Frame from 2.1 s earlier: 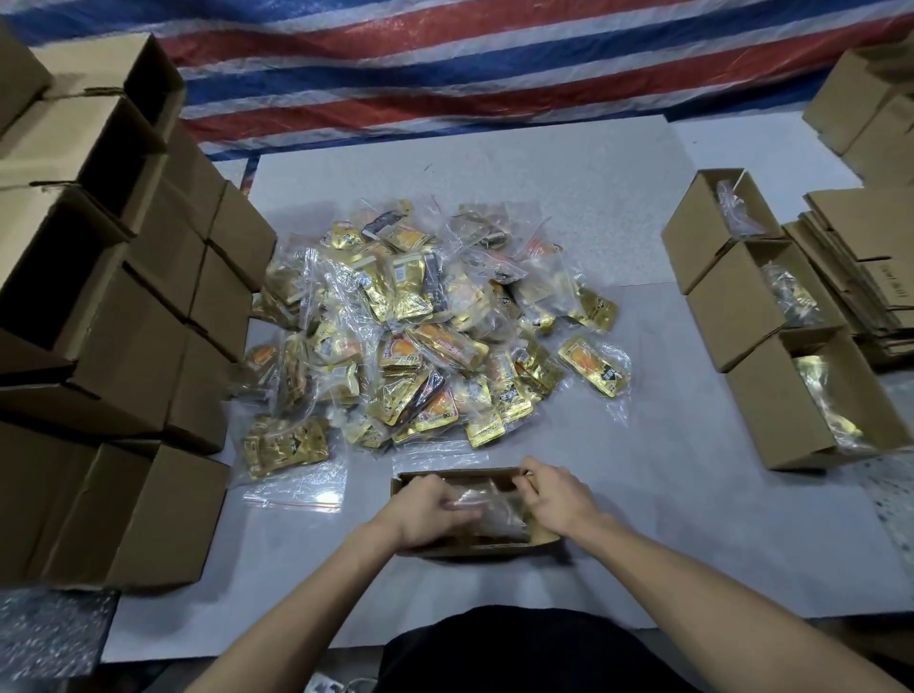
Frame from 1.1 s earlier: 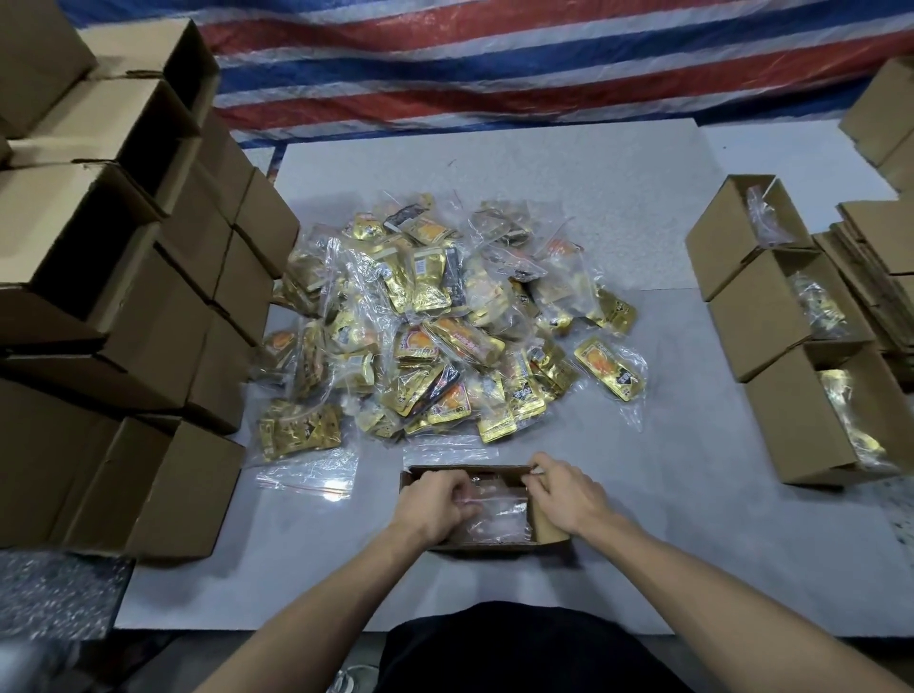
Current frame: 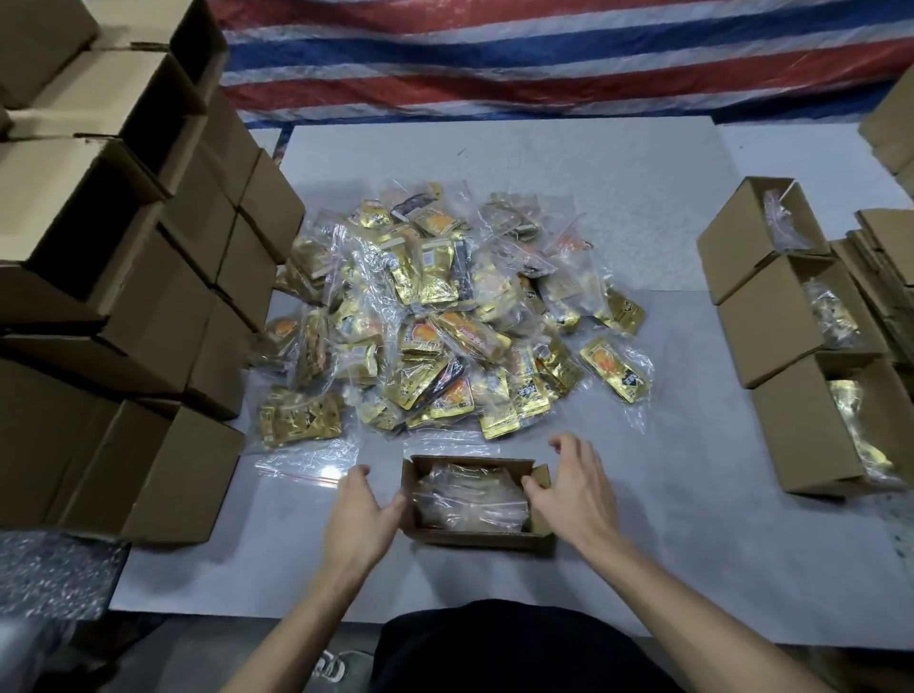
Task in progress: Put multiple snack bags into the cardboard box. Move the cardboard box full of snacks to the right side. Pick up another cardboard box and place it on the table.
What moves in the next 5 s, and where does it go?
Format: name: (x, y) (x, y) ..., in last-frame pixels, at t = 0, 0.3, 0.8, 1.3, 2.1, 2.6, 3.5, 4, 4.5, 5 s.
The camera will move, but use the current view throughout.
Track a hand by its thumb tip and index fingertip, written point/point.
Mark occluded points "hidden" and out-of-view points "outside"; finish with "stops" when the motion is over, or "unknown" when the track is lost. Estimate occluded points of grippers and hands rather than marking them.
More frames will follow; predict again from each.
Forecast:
small open cardboard box: (476, 503) (490, 496) (620, 518) (706, 491) (769, 427) (759, 427) stops
clear bag of gold snack packets: (471, 500) (488, 492) (623, 507) (728, 480) (791, 414) (783, 413) stops
small open cardboard box: hidden hidden hidden hidden hidden hidden outside outside outside (76, 424)
left hand: (400, 488)/(371, 472) (436, 497)/(438, 488) (578, 487)/(573, 483) (624, 476)/(622, 465) (584, 464)/(587, 466) (550, 436)/(552, 444) outside outside outside (74, 566)/(33, 502)
right hand: (526, 476)/(549, 443) (531, 508)/(532, 513) (676, 564)/(670, 561) (758, 551)/(756, 542) (807, 478)/(809, 476) (662, 478)/(651, 487) (307, 386)/(297, 399) (257, 355)/(242, 368) (258, 351)/(240, 363) (280, 326)/(284, 365)

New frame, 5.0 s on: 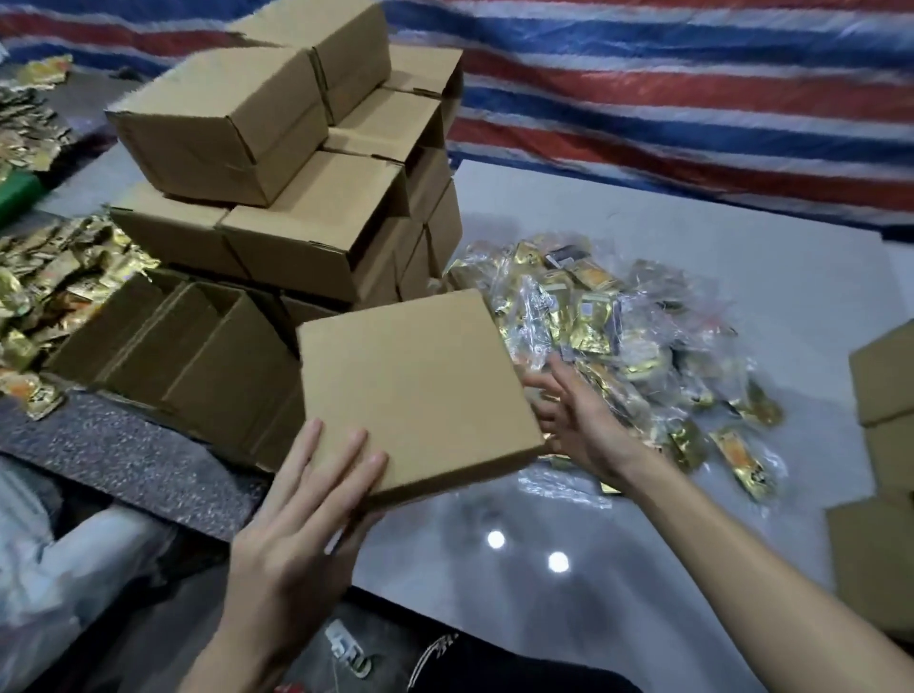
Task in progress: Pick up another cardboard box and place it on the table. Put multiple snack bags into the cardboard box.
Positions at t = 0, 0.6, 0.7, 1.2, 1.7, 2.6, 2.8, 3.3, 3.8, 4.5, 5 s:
small open cardboard box: (417, 396) (567, 505) (565, 524) (576, 540) (562, 539) (517, 508) (508, 509) (505, 528) (502, 528) (505, 521) (509, 512)
clear bag of gold snack packets: (431, 424) (431, 424) (431, 424) (431, 424) (428, 423) (454, 404) (494, 356) (528, 497) (531, 489) (526, 479) (524, 503)
left hand: (374, 504)/(380, 447) (502, 438)/(516, 467) (513, 491)/(506, 490) (499, 477)/(507, 491) (440, 460)/(437, 464) (461, 382)/(443, 395) (476, 367)/(469, 378) (506, 439)/(531, 442) (504, 429)/(527, 435) (508, 443)/(524, 446) (501, 492)/(507, 492)
right hand: (540, 354)/(501, 381) (618, 590)/(627, 475) (609, 605)/(622, 487) (624, 554)/(638, 532) (616, 549)/(626, 534) (573, 480)/(580, 485) (565, 477)/(570, 485) (556, 486)/(562, 486) (554, 486)/(551, 489) (561, 488)/(559, 486) (557, 487)/(564, 492)

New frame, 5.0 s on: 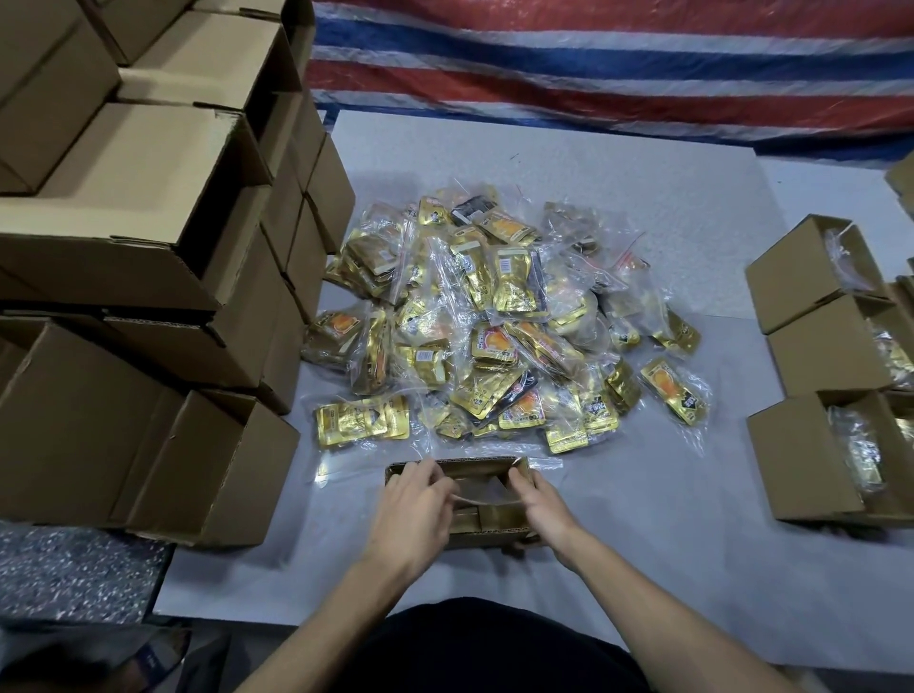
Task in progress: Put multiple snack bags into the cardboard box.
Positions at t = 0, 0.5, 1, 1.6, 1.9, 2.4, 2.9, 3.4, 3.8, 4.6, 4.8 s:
small open cardboard box: (464, 504) (461, 504) (461, 504) (480, 506) (497, 502) (497, 501) (495, 500) (494, 506) (494, 508) (494, 517) (494, 517)
clear bag of gold snack packets: (478, 494) (482, 506) (445, 497) (481, 503) (481, 503) (481, 503) (481, 503) (481, 503) (481, 503) hidden hidden
clear bag of gold snack packets: (363, 423) (363, 423) (363, 423) (363, 423) (363, 423) (370, 414) (368, 414) (379, 430) (490, 396) (543, 497) (536, 489)
left hand: (451, 491)/(458, 488) (470, 508)/(457, 501) (514, 513)/(509, 527) (478, 434)/(487, 447) (421, 402)/(424, 408) (455, 440)/(434, 445) (403, 441)/(405, 444) (366, 424)/(369, 442) (451, 410)/(451, 423) (544, 448)/(539, 460) (550, 441)/(546, 453)
right hand: (509, 466)/(517, 466) (510, 467)/(506, 467) (508, 471)/(504, 472) (527, 475)/(520, 474) (543, 479)/(541, 479) (547, 480)/(544, 475) (545, 481)/(546, 474) (544, 485)/(544, 473) (549, 488)/(547, 478) (538, 473)/(533, 493) (547, 475)/(538, 488)

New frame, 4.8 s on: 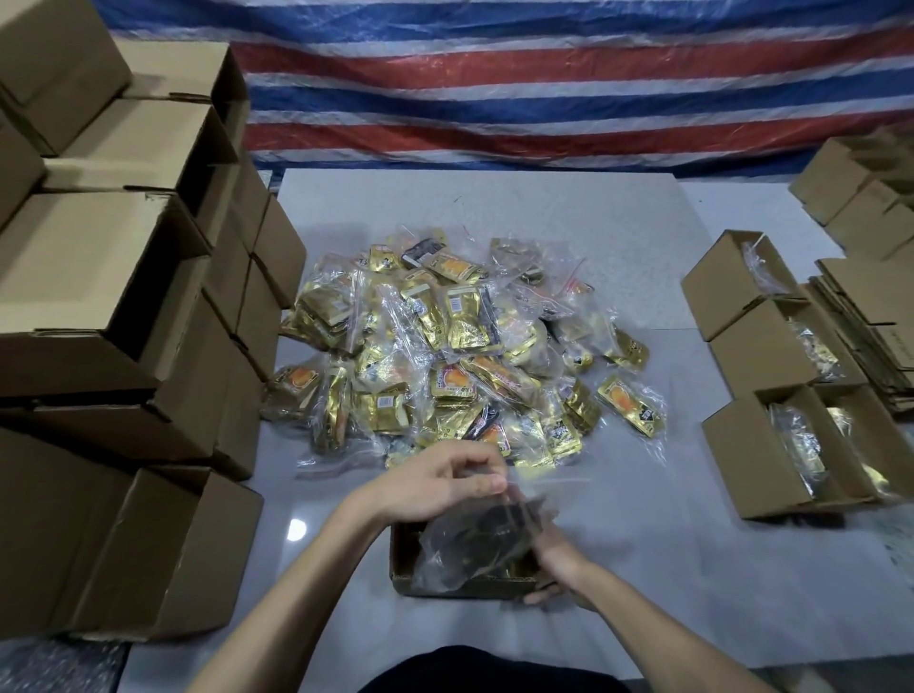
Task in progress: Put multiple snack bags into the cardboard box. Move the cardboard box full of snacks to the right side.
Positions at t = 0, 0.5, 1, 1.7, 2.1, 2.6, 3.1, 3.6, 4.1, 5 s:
small open cardboard box: (467, 559) (468, 556) (466, 554) (471, 548) (470, 547) (466, 550) (554, 550) (651, 485) (681, 328) (707, 353)
clear bag of gold snack packets: (478, 534) (474, 517) (478, 552) (482, 531) (487, 529) (497, 527) (570, 535) (687, 462) (736, 307) (741, 336)
left hand: (503, 478)/(501, 491) (492, 463)/(487, 477) (466, 532)/(457, 541) (480, 526)/(477, 514) (486, 544)/(478, 509) (513, 538)/(484, 525) (540, 510)/(538, 493) (610, 422)/(612, 411) (687, 254)/(685, 255) (714, 295)/(715, 296)
right hand: (514, 509)/(508, 522) (518, 532)/(510, 525) (504, 530)/(509, 521) (515, 538)/(513, 523) (515, 529)/(512, 521) (514, 517)/(508, 518) (606, 533)/(597, 534) (738, 490)/(731, 489) (766, 361)/(757, 366) (760, 368)/(761, 373)

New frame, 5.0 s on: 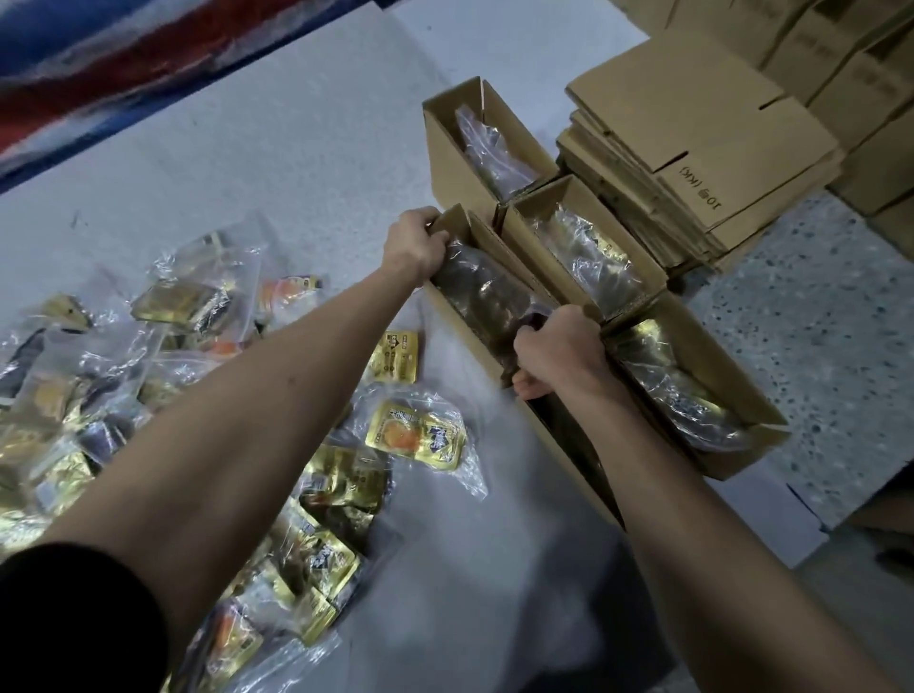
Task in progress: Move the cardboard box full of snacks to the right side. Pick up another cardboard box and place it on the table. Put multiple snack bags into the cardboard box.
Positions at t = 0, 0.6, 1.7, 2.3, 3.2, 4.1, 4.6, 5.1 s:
small open cardboard box: (488, 297) (509, 298) stops
clear bag of gold snack packets: (490, 293) (515, 293) stops
small open cardboard box: hidden hidden outside outside (379, 603) (381, 619) (366, 621) (355, 632)
left hand: (441, 232)/(448, 226) (415, 287)/(415, 283) outside outside outside outside outside outside
right hand: (528, 334)/(530, 346) (489, 375)/(483, 407) outside outside outside outside outside outside

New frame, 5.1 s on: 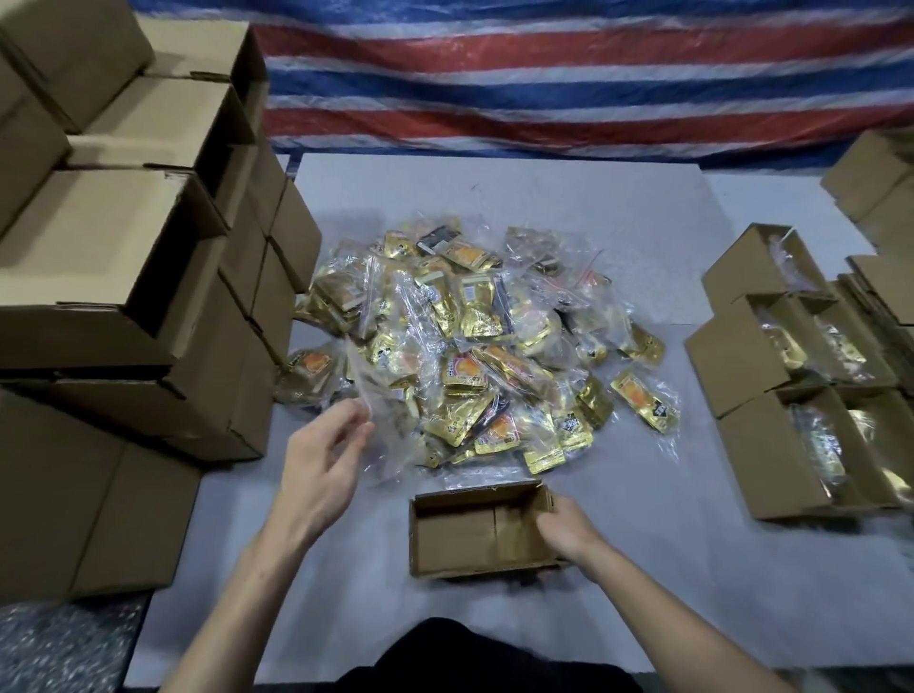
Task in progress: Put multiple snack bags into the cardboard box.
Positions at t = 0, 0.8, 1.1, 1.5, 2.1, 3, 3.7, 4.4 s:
small open cardboard box: (483, 530) (475, 544) (475, 543) (479, 542) (482, 558) (477, 539) (483, 546) (485, 527)
clear bag of gold snack packets: (377, 417) (502, 505) (503, 521) (484, 520) (480, 536) (484, 533) (489, 544) (481, 523)
clear bag of gold snack packets: (380, 403) (380, 403) (380, 403) (380, 403) (380, 403) (380, 403) (380, 403) (351, 414)
left hand: (371, 423)/(373, 432) (510, 483)/(490, 494) (506, 490)/(485, 500) (472, 503)/(464, 506) (477, 514)/(471, 517) (456, 544)/(463, 536) (501, 527)/(503, 540) (421, 407)/(413, 370)
right hand: (542, 521)/(527, 515) (528, 510)/(528, 528) (535, 514)/(525, 530) (528, 534)/(526, 522) (546, 543)/(513, 520) (519, 500)/(519, 518) (526, 517)/(535, 510) (525, 509)/(530, 517)

